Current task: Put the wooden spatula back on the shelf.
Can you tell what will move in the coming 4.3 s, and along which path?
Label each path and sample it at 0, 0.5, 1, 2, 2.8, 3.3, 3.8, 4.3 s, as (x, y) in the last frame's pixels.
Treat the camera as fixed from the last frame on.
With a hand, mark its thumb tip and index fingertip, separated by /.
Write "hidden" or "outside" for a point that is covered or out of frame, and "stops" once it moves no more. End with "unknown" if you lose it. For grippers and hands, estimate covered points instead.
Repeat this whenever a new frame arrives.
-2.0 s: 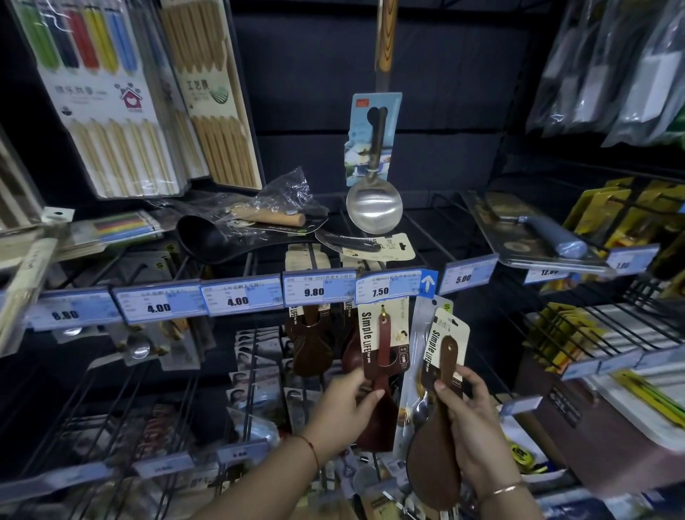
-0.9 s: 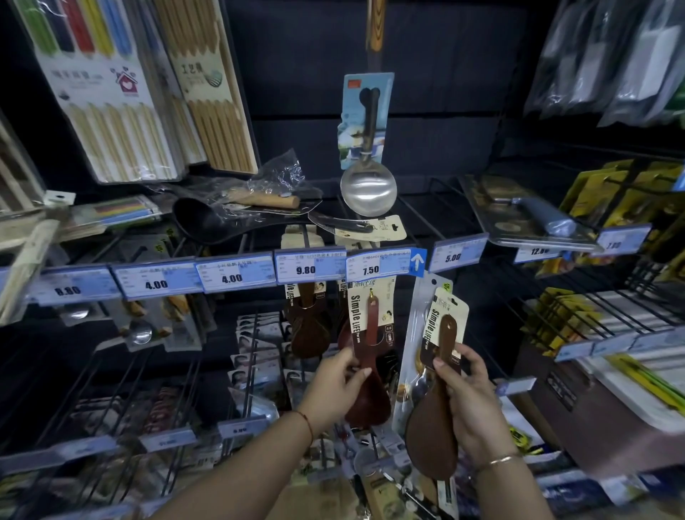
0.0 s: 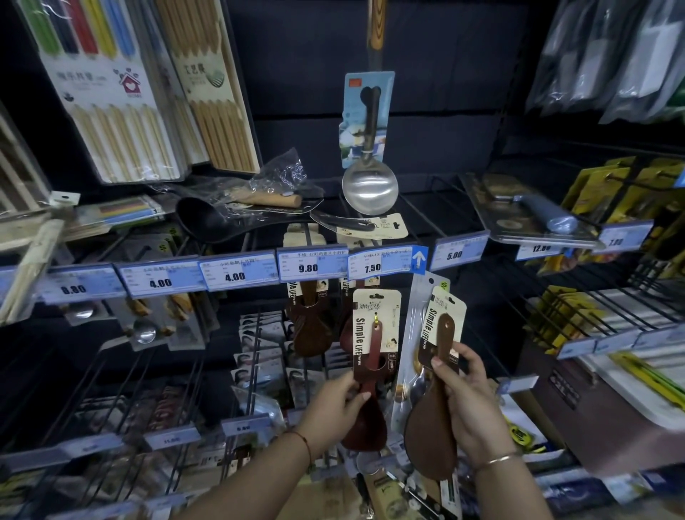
reddish wooden spatula with card label: (370, 381) (375, 358) (380, 357) (365, 318) (348, 317) stops
brown wooden spatula with card label: (436, 391) (441, 392) (441, 392) (457, 394) (401, 402) (381, 423) (361, 412) (320, 393)
packaged metal spoon: (408, 356) (412, 356) (411, 356) (428, 359) (377, 354) (362, 372) (381, 415) (387, 392)
left hand: (369, 391)/(377, 372) (374, 363)/(376, 352) (379, 361)/(377, 355) (358, 333)/(361, 319) (382, 365)/(378, 365) (373, 386)/(354, 365) (357, 377)/(356, 380) (316, 373)/(313, 373)
right hand: (430, 363)/(441, 343) (435, 364)/(447, 343) (434, 362)/(446, 342) (450, 366)/(462, 345) (393, 374)/(410, 355) (380, 392)/(391, 376) (379, 403)/(384, 376) (390, 396)/(395, 382)

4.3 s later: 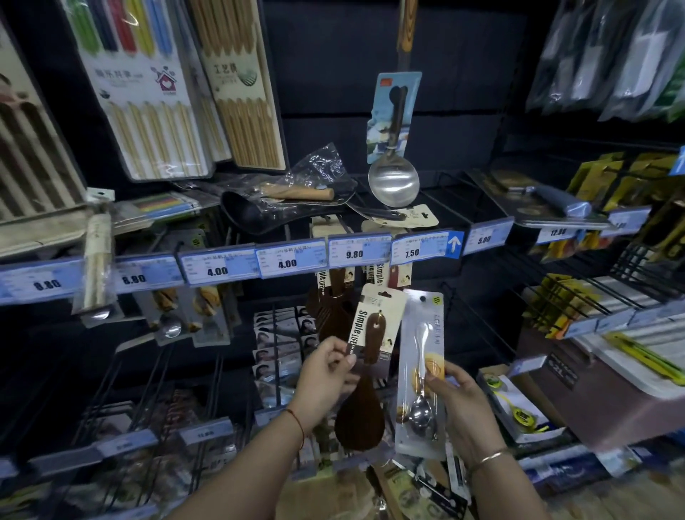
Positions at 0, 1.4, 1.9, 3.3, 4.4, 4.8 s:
brown wooden spatula with card label: (366, 373) (363, 347) (344, 317) (310, 310) stops
packaged metal spoon: (421, 373) (442, 372) (441, 370) (219, 395) (95, 368) (98, 368)
left hand: (355, 357)/(353, 357) (340, 330)/(334, 335) (325, 311)/(321, 312) (217, 367)/(205, 377) (99, 349)/(97, 352) (100, 349)/(98, 349)
right hand: (424, 376)/(427, 364) (445, 377)/(447, 366) (446, 374)/(446, 365) (264, 412)/(270, 399) (280, 409)/(283, 401) (276, 401)/(277, 394)

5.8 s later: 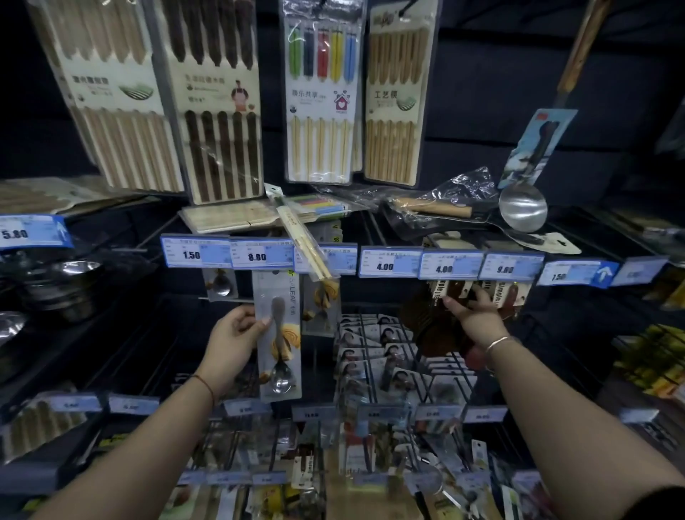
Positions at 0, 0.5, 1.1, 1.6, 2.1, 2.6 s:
packaged metal spoon: (278, 335) (275, 330) (276, 310) (279, 298) stops
left hand: (268, 316)/(270, 314) (264, 307)/(266, 304) (269, 288)/(266, 290) (272, 276)/(269, 277) (252, 316)/(247, 311) (226, 339)/(223, 334)
right hand: (444, 297)/(465, 287) (441, 293)/(452, 289) (456, 306)/(471, 302) (464, 321)/(469, 318) (406, 316)/(406, 314) (334, 297)/(338, 295)

